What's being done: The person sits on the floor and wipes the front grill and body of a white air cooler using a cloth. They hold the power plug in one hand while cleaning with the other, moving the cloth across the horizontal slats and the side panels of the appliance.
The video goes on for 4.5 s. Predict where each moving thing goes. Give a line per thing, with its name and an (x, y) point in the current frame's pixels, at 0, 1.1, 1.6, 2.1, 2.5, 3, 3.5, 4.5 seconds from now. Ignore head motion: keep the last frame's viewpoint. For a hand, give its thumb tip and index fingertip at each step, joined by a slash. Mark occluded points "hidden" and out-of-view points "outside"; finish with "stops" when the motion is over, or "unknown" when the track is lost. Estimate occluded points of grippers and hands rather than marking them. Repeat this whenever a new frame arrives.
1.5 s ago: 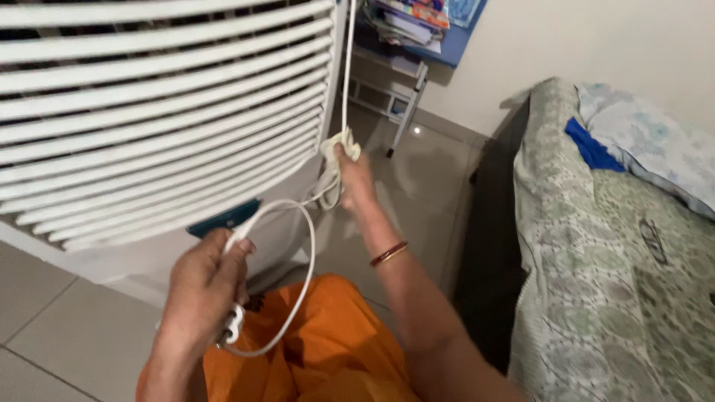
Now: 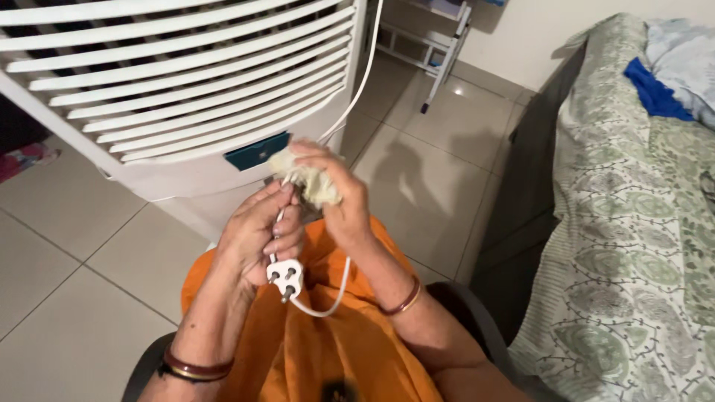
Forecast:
white three-pin plug with cord: (285, 277) (113, 141) (100, 142) (114, 169) (88, 147) (68, 120) (75, 128) (107, 158)
white cloth with yellow trim: (306, 176) (167, 142) (163, 153) (105, 145) (83, 122) (85, 102) (91, 100) (172, 209)
left hand: (286, 191)/(287, 200) (116, 134)/(106, 96) (47, 134)/(111, 126) (71, 149)/(130, 149) (84, 150)/(113, 144) (55, 124)/(99, 123) (52, 134)/(100, 121) (117, 175)/(121, 131)
right hand: (319, 179)/(293, 159) (143, 133)/(143, 124) (174, 138)/(170, 98) (138, 159)/(87, 136) (117, 134)/(97, 112) (124, 123)/(91, 100) (128, 130)/(110, 111) (136, 177)/(118, 142)

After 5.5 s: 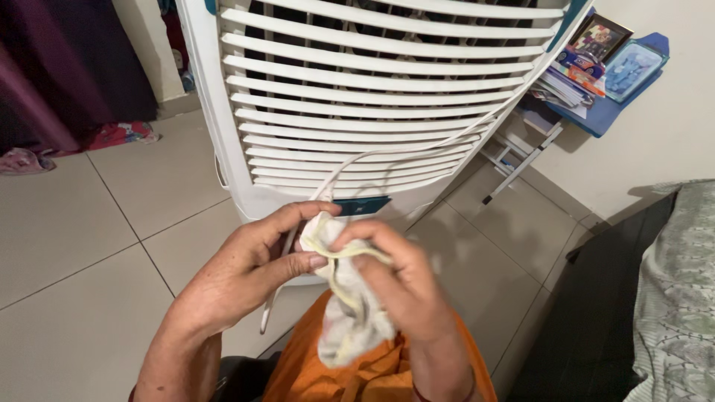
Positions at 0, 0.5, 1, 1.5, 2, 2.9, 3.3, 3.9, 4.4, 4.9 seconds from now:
white three-pin plug with cord: (312, 240) (316, 231) (314, 204) (319, 216) (310, 221) (264, 186) (302, 197) (268, 186) (270, 193) (330, 211)
white cloth with yellow trim: (347, 290) (351, 263) (328, 247) (333, 293) (335, 254) (355, 244) (320, 227) (324, 202) (313, 217) (376, 204)
left hand: (319, 256)/(338, 212) (314, 251)/(337, 217) (318, 220)/(324, 193) (328, 241)/(333, 196) (322, 249)/(330, 207) (254, 198)/(272, 183) (301, 208)/(320, 198) (255, 196)/(277, 179) (263, 204)/(277, 180) (315, 217)/(337, 200)
right hand: (358, 261)/(338, 243) (357, 235)/(334, 208) (338, 257)/(333, 221) (358, 252)/(345, 230) (344, 266)/(326, 233) (371, 221)/(372, 192) (318, 230)/(317, 217) (331, 214)/(330, 203) (318, 218)/(319, 200) (388, 192)/(390, 190)

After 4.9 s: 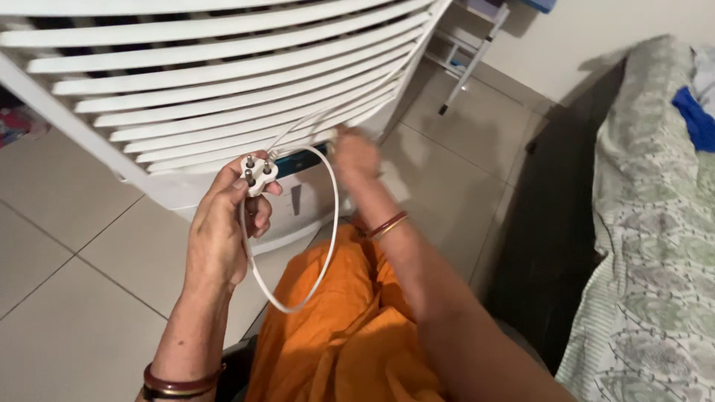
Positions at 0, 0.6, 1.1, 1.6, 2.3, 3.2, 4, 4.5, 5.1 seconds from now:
white three-pin plug with cord: (258, 174) (249, 184) (238, 188) (234, 183) (189, 180) (124, 197) (180, 188) (160, 185) (156, 185)
white cloth with yellow trim: (332, 150) (379, 126) (390, 116) (326, 174) (315, 185) (199, 164) (379, 119) (409, 110) (377, 122)
left hand: (239, 187)/(266, 159) (233, 195)/(256, 166) (223, 197)/(246, 170) (216, 192)/(241, 166) (164, 194)/(196, 160) (103, 218)/(125, 176) (154, 204)/(186, 168) (135, 216)/(165, 164) (129, 199)/(160, 163)
right hand: (341, 133)/(345, 130) (389, 125)/(380, 111) (400, 133)/(392, 101) (329, 154)/(318, 135) (315, 160)/(310, 142) (219, 187)/(196, 158) (387, 126)/(375, 107) (425, 99)/(429, 76) (380, 116)/(387, 97)

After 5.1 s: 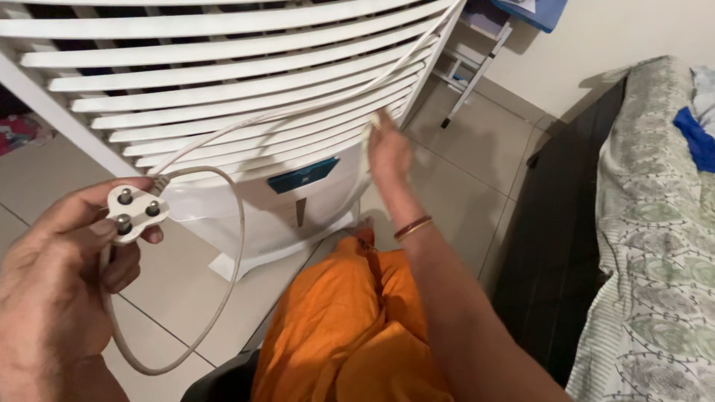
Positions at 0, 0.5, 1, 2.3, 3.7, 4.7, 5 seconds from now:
white three-pin plug with cord: (136, 212) (115, 222) (105, 221) (152, 209) (147, 212) (134, 239) (175, 235)
white cloth with yellow trim: (372, 134) (230, 175) (245, 213) (319, 196) (375, 156) (264, 199) (209, 182)
left hand: (106, 229)/(141, 188) (82, 244)/(120, 197) (73, 246)/(109, 199) (180, 214)/(167, 193) (175, 212)/(163, 191) (158, 255)/(151, 225) (190, 252)/(191, 218)
right hand: (375, 129)/(383, 109) (222, 175)/(238, 156) (254, 196)/(246, 170) (329, 181)/(326, 182) (399, 108)/(396, 106) (273, 159)/(272, 155) (223, 170)/(227, 167)

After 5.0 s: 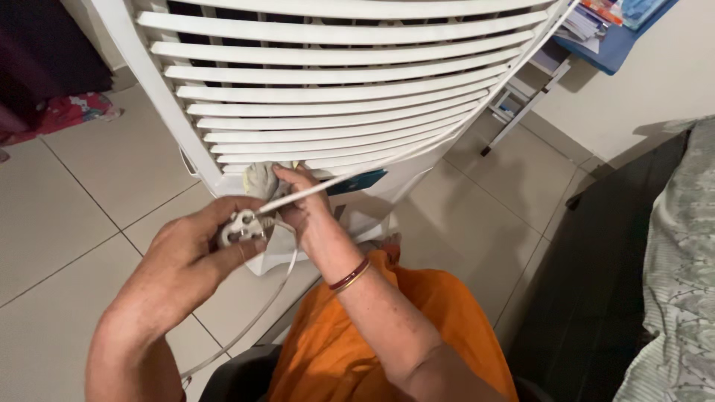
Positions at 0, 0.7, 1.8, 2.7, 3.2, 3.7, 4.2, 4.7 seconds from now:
white three-pin plug with cord: (244, 228) (312, 216) (282, 209) (312, 219) (312, 229) (314, 226) (296, 224) hidden
white cloth with yellow trim: (264, 181) (363, 196) (382, 190) (379, 190) (432, 172) (439, 126) (355, 186) (310, 194)
left hand: (255, 246)/(257, 213) (325, 231)/(316, 188) (294, 222)/(288, 189) (322, 231)/(318, 196) (322, 239)/(317, 207) (324, 236)/(318, 208) (310, 236)/(302, 212) (282, 242)/(282, 228)
right hand: (279, 172)/(281, 170) (373, 156)/(370, 153) (401, 158)/(395, 152) (388, 158)/(388, 152) (456, 150)/(455, 140) (426, 141)/(430, 126) (307, 192)/(284, 161) (243, 197)/(215, 164)

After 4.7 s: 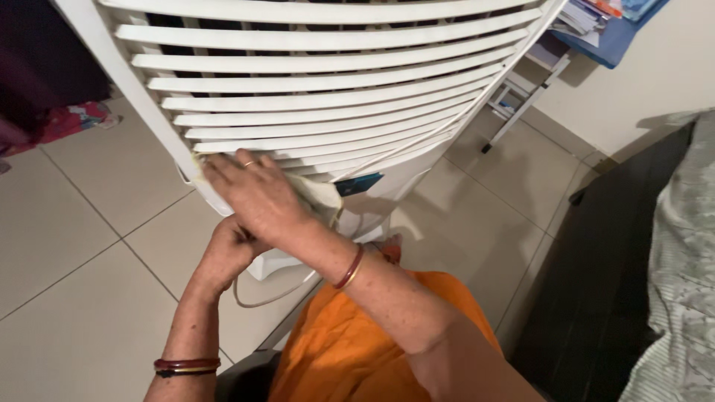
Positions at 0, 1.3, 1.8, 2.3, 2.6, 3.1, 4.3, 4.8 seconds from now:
white three-pin plug with cord: hidden (311, 227) (286, 227) (290, 225) (293, 222) (299, 228) (305, 240) (323, 255)
white cloth with yellow trim: (307, 192) (487, 174) (344, 208) (290, 151) (303, 130) (440, 153) (449, 173) (417, 168)
left hand: (280, 240)/(280, 226) (321, 240)/(317, 214) (307, 236)/(301, 209) (305, 232)/(300, 216) (304, 232)/(299, 210) (310, 237)/(304, 210) (314, 252)/(311, 223) (322, 267)/(330, 232)
right hand: (239, 196)/(210, 163) (465, 132)/(461, 113) (289, 172)/(285, 138) (234, 163)/(209, 138) (315, 150)/(305, 128) (442, 169)/(436, 151) (457, 171)/(460, 148) (430, 141)/(430, 138)

